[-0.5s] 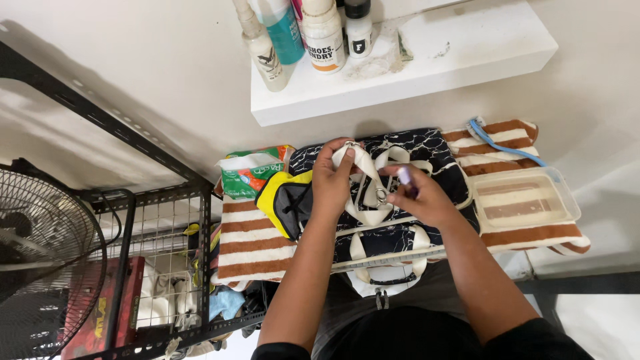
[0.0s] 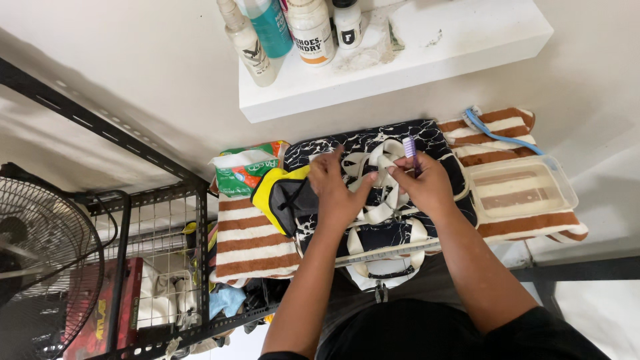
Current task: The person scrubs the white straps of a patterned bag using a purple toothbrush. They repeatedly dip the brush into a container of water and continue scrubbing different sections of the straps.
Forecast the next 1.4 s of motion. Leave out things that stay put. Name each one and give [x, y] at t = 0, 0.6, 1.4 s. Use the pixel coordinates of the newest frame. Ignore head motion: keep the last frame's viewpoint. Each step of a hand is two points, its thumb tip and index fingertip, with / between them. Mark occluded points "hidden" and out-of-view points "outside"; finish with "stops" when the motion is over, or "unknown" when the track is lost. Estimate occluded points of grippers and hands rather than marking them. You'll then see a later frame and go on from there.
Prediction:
purple toothbrush: [411, 157] [508, 198] [509, 189]
white bag strap: [379, 188] [378, 189] [359, 181]
left hand: [376, 179]/[341, 152] [388, 217]/[388, 213] [428, 185]/[415, 172]
right hand: [395, 177]/[399, 170] [532, 212]/[521, 208] [522, 205]/[518, 200]

